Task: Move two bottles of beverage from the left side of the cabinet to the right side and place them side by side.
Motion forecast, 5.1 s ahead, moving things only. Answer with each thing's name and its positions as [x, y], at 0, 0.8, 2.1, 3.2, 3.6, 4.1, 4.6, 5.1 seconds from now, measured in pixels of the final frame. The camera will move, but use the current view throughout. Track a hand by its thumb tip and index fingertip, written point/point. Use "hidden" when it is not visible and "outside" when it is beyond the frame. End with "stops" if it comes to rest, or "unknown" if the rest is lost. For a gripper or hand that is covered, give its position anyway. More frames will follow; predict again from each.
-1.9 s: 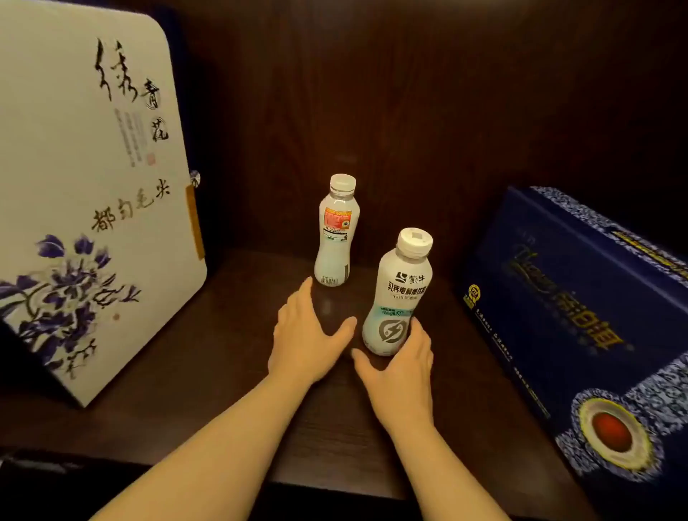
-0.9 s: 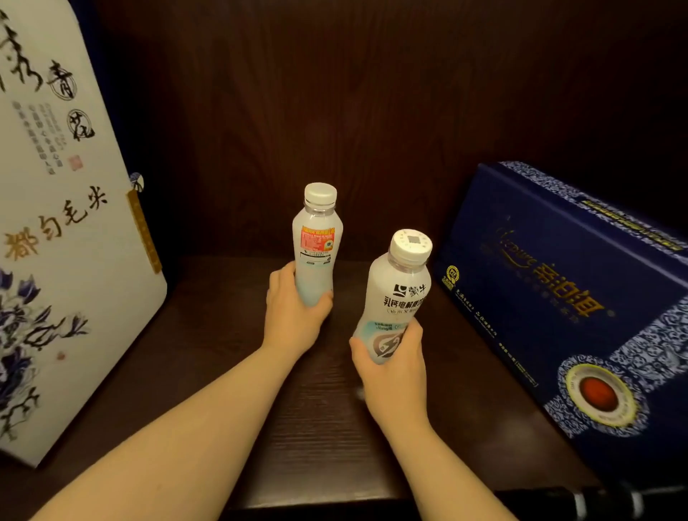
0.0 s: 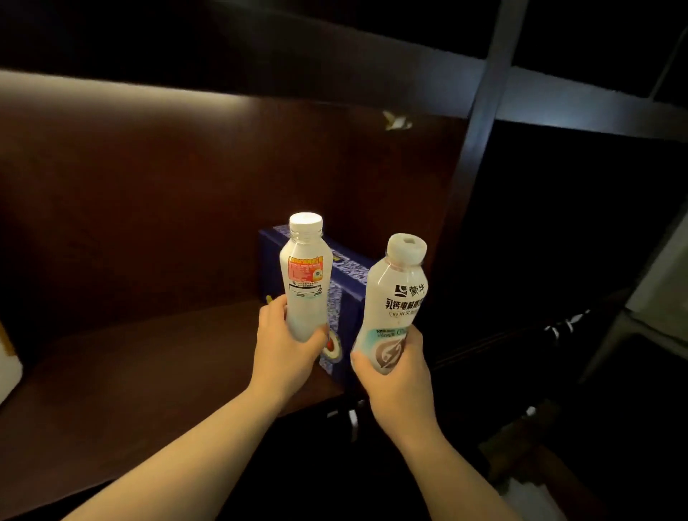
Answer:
white beverage bottle: [306, 281] [573, 259] [501, 256] stops
white beverage bottle: [392, 306] [685, 286] [527, 262] [553, 274] stops
left hand: [328, 327]/[299, 296] [584, 301]/[540, 273] [504, 276]/[486, 267] [505, 278]/[488, 267] [505, 278]/[488, 267] [508, 277]/[484, 267] [512, 279]/[488, 266] [516, 279]/[485, 268]
right hand: [350, 352]/[385, 318] [631, 325]/[672, 299] [517, 283]/[523, 273] [539, 299]/[547, 284] stops

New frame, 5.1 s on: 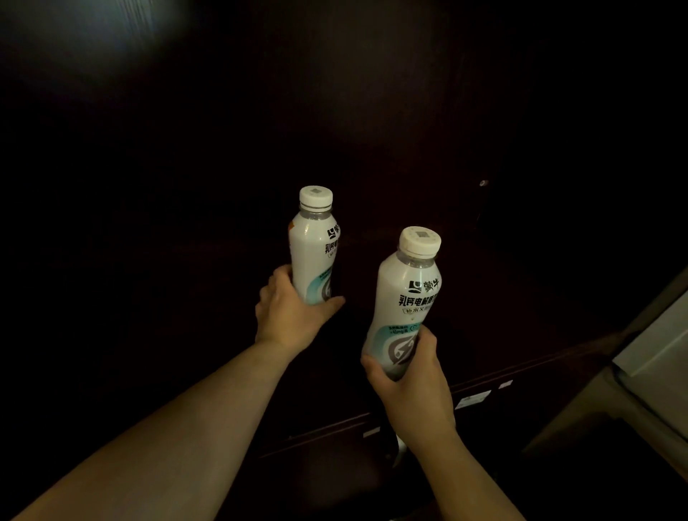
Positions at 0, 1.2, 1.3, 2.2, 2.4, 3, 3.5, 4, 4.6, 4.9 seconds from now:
white beverage bottle: [314, 249] [320, 292] [326, 301] [340, 309] [346, 310] stops
left hand: [342, 301]/[292, 269] [344, 349]/[321, 309] [349, 361]/[327, 318] [349, 386]/[321, 328] [349, 387]/[326, 333] [345, 385]/[328, 336] [344, 388]/[327, 339] stops
right hand: [362, 362]/[403, 325] [362, 362]/[402, 324] [362, 362]/[402, 324] [375, 375]/[409, 314] [388, 376]/[399, 320] [397, 384]/[401, 324] [384, 366]/[403, 320] stops

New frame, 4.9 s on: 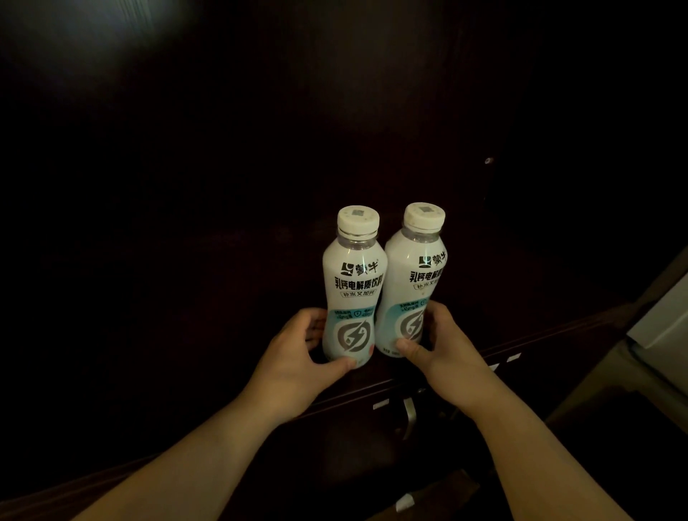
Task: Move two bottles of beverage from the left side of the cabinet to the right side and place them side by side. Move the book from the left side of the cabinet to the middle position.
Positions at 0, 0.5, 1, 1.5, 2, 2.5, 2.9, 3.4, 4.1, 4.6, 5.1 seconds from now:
white beverage bottle: [412, 280] [413, 280] [413, 280] [401, 306] [401, 306] hidden hidden hidden hidden hidden hidden
left hand: [356, 363]/[337, 317] [361, 365]/[339, 315] [364, 365]/[335, 308] [314, 372]/[284, 329] unknown
right hand: [396, 341]/[410, 299] [395, 342]/[412, 299] [386, 344]/[415, 297] [390, 381]/[431, 343] outside unknown

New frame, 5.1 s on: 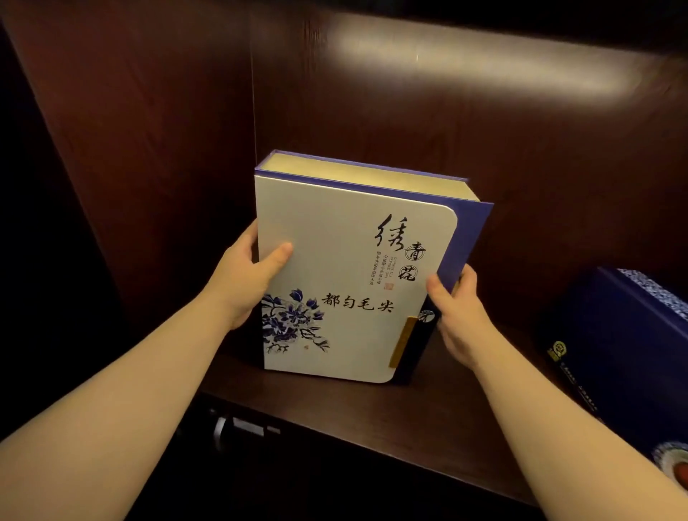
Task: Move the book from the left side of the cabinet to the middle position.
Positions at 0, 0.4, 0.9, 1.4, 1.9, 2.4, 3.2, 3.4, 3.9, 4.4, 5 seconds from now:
white and blue floral book: [355, 281] [354, 276] [356, 280] [355, 290] [368, 288] [384, 299] stops
left hand: [292, 245]/[283, 217] [279, 281]/[278, 261] [267, 309]/[261, 293] [252, 322]/[257, 310] [264, 321]/[268, 306] [279, 329]/[283, 315] [278, 334]/[284, 321] stops
right hand: [425, 273]/[443, 255] [410, 309]/[419, 286] [389, 345]/[408, 316] [386, 363]/[391, 350] [399, 357]/[402, 352] [414, 373]/[417, 361] [419, 378]/[423, 366] [420, 377]/[425, 366] [419, 378]/[428, 362] stops

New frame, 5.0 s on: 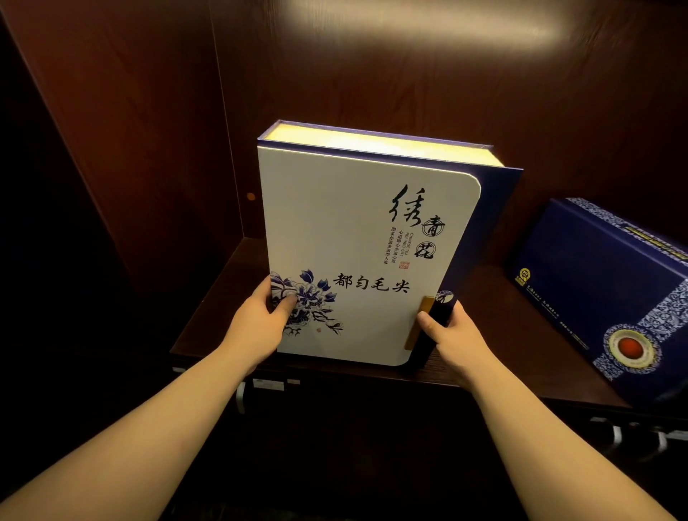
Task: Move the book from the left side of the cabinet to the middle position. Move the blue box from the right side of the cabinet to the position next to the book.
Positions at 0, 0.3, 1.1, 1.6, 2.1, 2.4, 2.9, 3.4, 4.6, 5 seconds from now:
dark blue tea box: [601, 291] [601, 291] [601, 291] [601, 291] [601, 291] [605, 302] [595, 303] [587, 304] [550, 322] [552, 323]
left hand: [293, 292]/[291, 277] [293, 291]/[289, 276] [411, 358]/[402, 355] [565, 255]/[551, 257] [563, 192]/[540, 200] [564, 196]/[543, 204] [541, 206]/[531, 214] [521, 218]/[508, 224] [491, 269]/[490, 272] [495, 270]/[494, 271]
right hand: [417, 311]/[421, 294] [415, 312]/[421, 293] [531, 324]/[565, 306] outside outside outside outside outside outside outside

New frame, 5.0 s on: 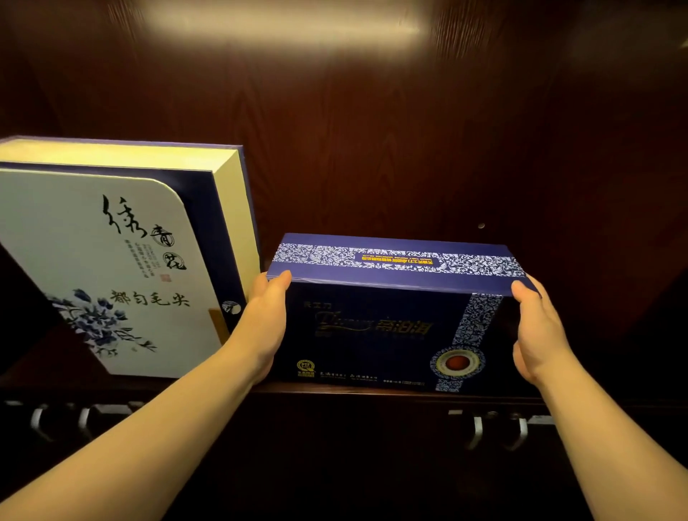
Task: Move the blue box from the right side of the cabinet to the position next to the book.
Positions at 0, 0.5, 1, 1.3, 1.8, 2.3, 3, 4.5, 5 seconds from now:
white and blue floral book: [133, 271] [133, 271] [133, 271] [133, 271] [133, 271] [133, 271] [133, 271] [149, 271] [167, 272]
dark blue tea box: [392, 318] [392, 320] [389, 320] [389, 321] [385, 322] [383, 321] [393, 319] [396, 318] [414, 315]
left hand: [281, 271]/[291, 272] [288, 278]/[275, 263] [284, 277]/[274, 262] [283, 280]/[273, 261] [273, 277]/[273, 264] [264, 281]/[279, 265] [12, 275]/[34, 259] [131, 305]/[92, 286] [149, 307]/[108, 288]
right hand: [510, 283]/[502, 267] [512, 285]/[502, 269] [512, 286]/[502, 271] [510, 287]/[502, 271] [503, 285]/[496, 269] [503, 283]/[496, 268] [507, 280]/[497, 271] [512, 281]/[498, 272] [524, 276]/[512, 273]

